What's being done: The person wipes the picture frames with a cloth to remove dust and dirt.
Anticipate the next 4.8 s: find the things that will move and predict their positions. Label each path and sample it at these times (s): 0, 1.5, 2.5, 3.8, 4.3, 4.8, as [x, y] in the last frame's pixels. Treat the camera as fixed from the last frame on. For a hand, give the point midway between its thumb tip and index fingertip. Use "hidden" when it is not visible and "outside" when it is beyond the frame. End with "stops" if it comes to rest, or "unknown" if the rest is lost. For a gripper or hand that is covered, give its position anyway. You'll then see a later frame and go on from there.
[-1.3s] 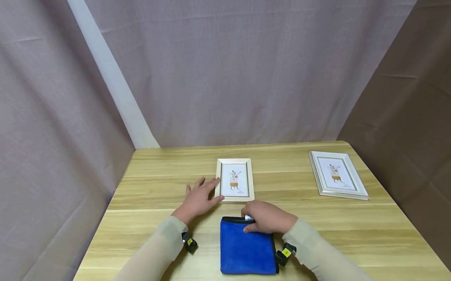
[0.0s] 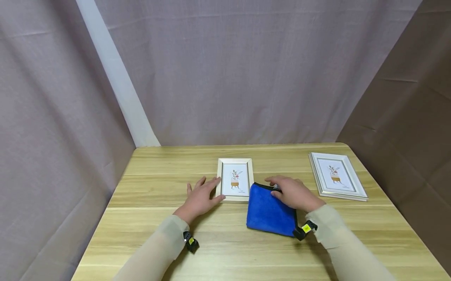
blue cloth with black trim: [273, 210] [268, 197] [265, 180] [263, 170] [259, 169] [255, 168]
right hand: [275, 184] [259, 190] [256, 173] [253, 164] [250, 163] [244, 162]

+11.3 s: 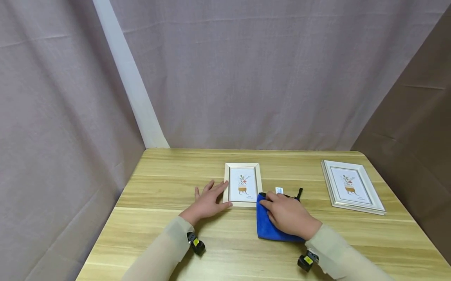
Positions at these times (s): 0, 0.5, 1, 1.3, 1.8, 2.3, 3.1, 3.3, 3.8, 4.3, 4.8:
blue cloth with black trim: [280, 217] [279, 216] [278, 217] [275, 215] [269, 211] [267, 205] [266, 192] [265, 189] [264, 183] stops
right hand: [270, 205] [269, 206] [268, 206] [264, 206] [257, 201] [256, 196] [256, 183] [256, 180] [254, 174] stops

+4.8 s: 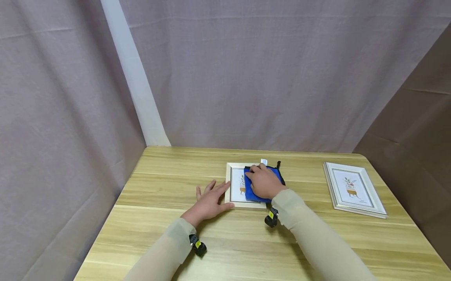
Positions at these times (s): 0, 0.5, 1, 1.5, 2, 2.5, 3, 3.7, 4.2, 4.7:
blue cloth with black trim: [264, 184] [259, 184] [257, 183] [256, 185] [256, 190] [256, 199] [256, 204] [254, 206] [254, 205] [253, 201]
right hand: [255, 177] [249, 177] [247, 176] [247, 178] [245, 183] [246, 190] [245, 195] [242, 198] [240, 199] [240, 194]

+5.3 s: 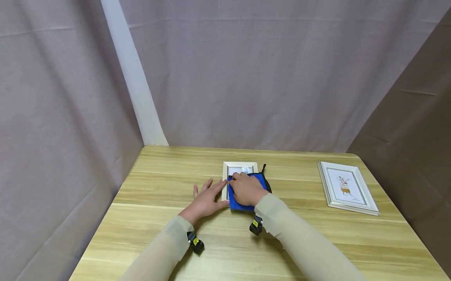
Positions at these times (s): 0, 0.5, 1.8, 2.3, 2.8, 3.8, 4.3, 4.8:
blue cloth with black trim: [249, 193] [249, 189] [247, 183] [247, 187] [248, 197] [250, 208] [254, 210] [266, 212]
right hand: [237, 186] [237, 183] [237, 176] [238, 179] [240, 188] [239, 200] [243, 201] [256, 201]

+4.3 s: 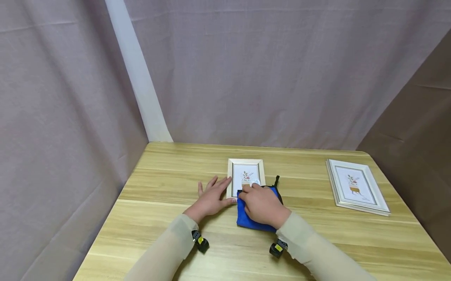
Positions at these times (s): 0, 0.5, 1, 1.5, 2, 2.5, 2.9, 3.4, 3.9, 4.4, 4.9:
blue cloth with black trim: [259, 208] [271, 211] [277, 213] [277, 213] [277, 214] [279, 219] [272, 230] [242, 233] stops
right hand: [248, 199] [262, 200] [268, 201] [268, 201] [267, 203] [267, 210] [257, 221] [229, 225] [238, 210] [270, 184] [269, 181]

